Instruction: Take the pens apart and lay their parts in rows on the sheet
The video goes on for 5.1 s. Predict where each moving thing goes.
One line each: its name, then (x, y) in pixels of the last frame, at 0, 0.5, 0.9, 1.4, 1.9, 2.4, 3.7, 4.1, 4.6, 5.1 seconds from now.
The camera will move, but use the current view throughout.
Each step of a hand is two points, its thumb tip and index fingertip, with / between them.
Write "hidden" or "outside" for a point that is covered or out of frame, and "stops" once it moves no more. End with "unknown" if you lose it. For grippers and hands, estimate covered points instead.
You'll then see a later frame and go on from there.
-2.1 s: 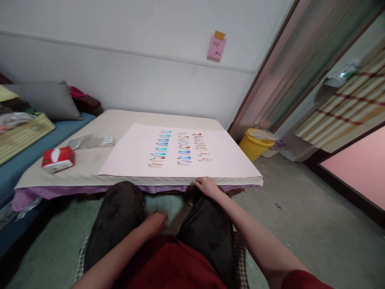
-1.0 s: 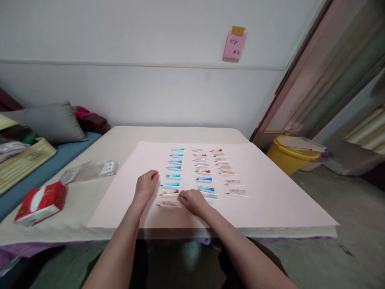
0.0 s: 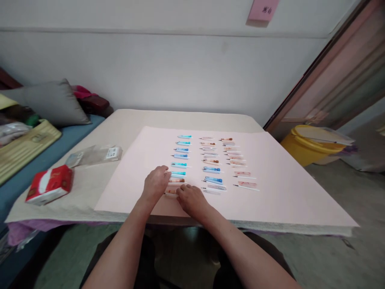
pink patterned pen barrel: (173, 191) hidden hidden hidden hidden hidden (183, 173) (183, 175) (186, 171) (185, 172)
white pen refill: (171, 194) (171, 194) (171, 194) (171, 194) (168, 194) (168, 192) (186, 187) (186, 185) (180, 177) (180, 177)
translucent pen grip section: hidden hidden hidden hidden hidden hidden (178, 176) (176, 175) (164, 169) (168, 171)
left hand: (169, 171)/(169, 170) (167, 169)/(167, 167) (166, 170)/(167, 169) (165, 170)/(165, 168) (165, 170)/(166, 168) (166, 170)/(166, 168) (179, 171)/(182, 174) (174, 169)/(176, 170) (161, 165)/(161, 165) (166, 167)/(166, 166)
right hand: (179, 196)/(179, 194) (180, 197)/(177, 195) (176, 196)/(175, 193) (173, 194)/(175, 194) (173, 195)/(172, 191) (174, 196)/(173, 195) (182, 177)/(187, 182) (185, 180)/(183, 180) (184, 176)/(187, 179) (184, 176)/(187, 179)

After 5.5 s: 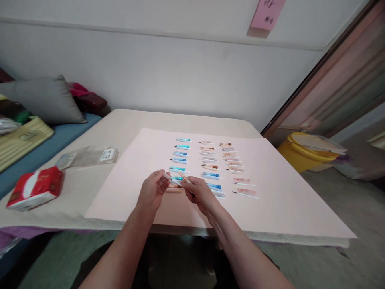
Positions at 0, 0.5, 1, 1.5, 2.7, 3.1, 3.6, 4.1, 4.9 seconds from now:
pink patterned pen barrel: (184, 177) (190, 173) (191, 172) (191, 170) (181, 184) (181, 183) (181, 182) (179, 183) (176, 183)
white pen refill: (177, 184) (182, 180) (184, 182) (185, 184) (170, 176) (174, 178) hidden hidden hidden
translucent pen grip section: (167, 177) (174, 176) (178, 179) (176, 177) (157, 168) (165, 172) (170, 172) (168, 173) (170, 176)
left hand: (164, 171)/(164, 172) (171, 173)/(173, 174) (176, 176)/(179, 176) (180, 177)/(183, 177) (163, 167)/(161, 169) (170, 171)/(170, 173) (173, 172)/(174, 175) (171, 171)/(173, 174) (170, 174)/(166, 167)
right hand: (183, 184)/(184, 186) (187, 179)/(190, 184) (187, 177)/(190, 184) (189, 174)/(190, 184) (181, 186)/(182, 193) (184, 184)/(181, 187) (186, 183)/(182, 190) (185, 184)/(182, 190) (181, 186)/(179, 193)

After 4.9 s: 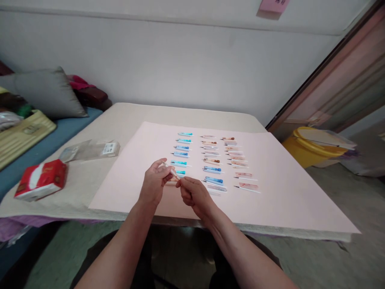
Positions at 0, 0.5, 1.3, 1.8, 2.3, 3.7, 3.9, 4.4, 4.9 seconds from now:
pink patterned pen barrel: (177, 177) (173, 177) (175, 178) (175, 178) (177, 177) (183, 181) (179, 178) (182, 181) (180, 176)
left hand: (171, 167)/(168, 160) (166, 164)/(167, 163) (167, 164)/(170, 166) (167, 164)/(169, 168) (167, 163)/(172, 163) (175, 168)/(177, 168) (174, 167)/(177, 168) (176, 169)/(179, 170) (175, 168)/(180, 166)
right hand: (182, 179)/(180, 186) (178, 182)/(178, 189) (181, 182)/(178, 189) (179, 184)/(180, 190) (183, 180)/(180, 188) (186, 180)/(182, 186) (180, 181)/(182, 183) (184, 180)/(182, 186) (182, 181)/(179, 174)

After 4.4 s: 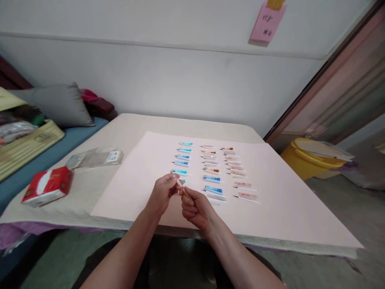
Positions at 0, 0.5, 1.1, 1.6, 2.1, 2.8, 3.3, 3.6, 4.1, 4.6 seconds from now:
pink patterned pen barrel: (182, 189) (181, 185) (179, 187) (179, 187) (180, 185) (179, 185) (177, 192) (176, 187) (161, 180) (128, 171)
translucent pen grip section: (176, 180) (176, 177) (172, 181) (173, 180) (173, 177) (167, 178) (167, 180) (165, 175) (153, 164) (132, 166)
left hand: (177, 177)/(180, 178) (176, 176)/(181, 175) (175, 176)/(174, 179) (177, 178)/(178, 182) (177, 177)/(178, 176) (163, 172)/(164, 173) (164, 171)/(167, 172) (166, 171)/(168, 170) (162, 170)/(162, 173) (130, 174)/(128, 176)
right hand: (185, 188)/(183, 194) (183, 189)/(180, 182) (182, 192)/(180, 184) (182, 188)/(180, 190) (184, 186)/(181, 188) (188, 191)/(178, 180) (182, 200)/(176, 185) (181, 194)/(179, 179) (179, 193)/(179, 184) (179, 197)/(176, 193)

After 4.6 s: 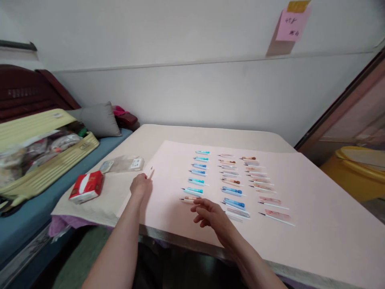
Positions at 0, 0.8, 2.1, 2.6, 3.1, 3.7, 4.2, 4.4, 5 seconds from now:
pink patterned pen barrel: (149, 177) (143, 179) (191, 193) stops
translucent pen grip section: (152, 173) (146, 174) (185, 185) (187, 184) (186, 184) (188, 184) (187, 186) stops
left hand: (150, 180)/(148, 182) (146, 181)/(144, 181) (183, 178)/(183, 180) (185, 178)/(188, 180) (184, 180)/(187, 180) (182, 178)/(186, 176) (185, 180)/(188, 180) stops
right hand: (197, 208)/(194, 203) (200, 210)/(196, 207) (195, 200)/(193, 208) (196, 199)/(191, 200) (195, 200)/(189, 199) (196, 199)/(191, 199) stops

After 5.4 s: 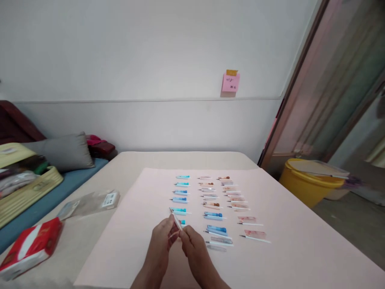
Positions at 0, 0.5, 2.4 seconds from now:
pink patterned pen barrel: (179, 226) (143, 204) (122, 214)
translucent pen grip section: (175, 218) (145, 197) (125, 210)
left hand: (173, 216)/(178, 220) (147, 209)/(146, 213) (130, 214)/(125, 215)
right hand: (181, 230)/(183, 243) (178, 246)/(175, 238) (198, 231)/(195, 230)

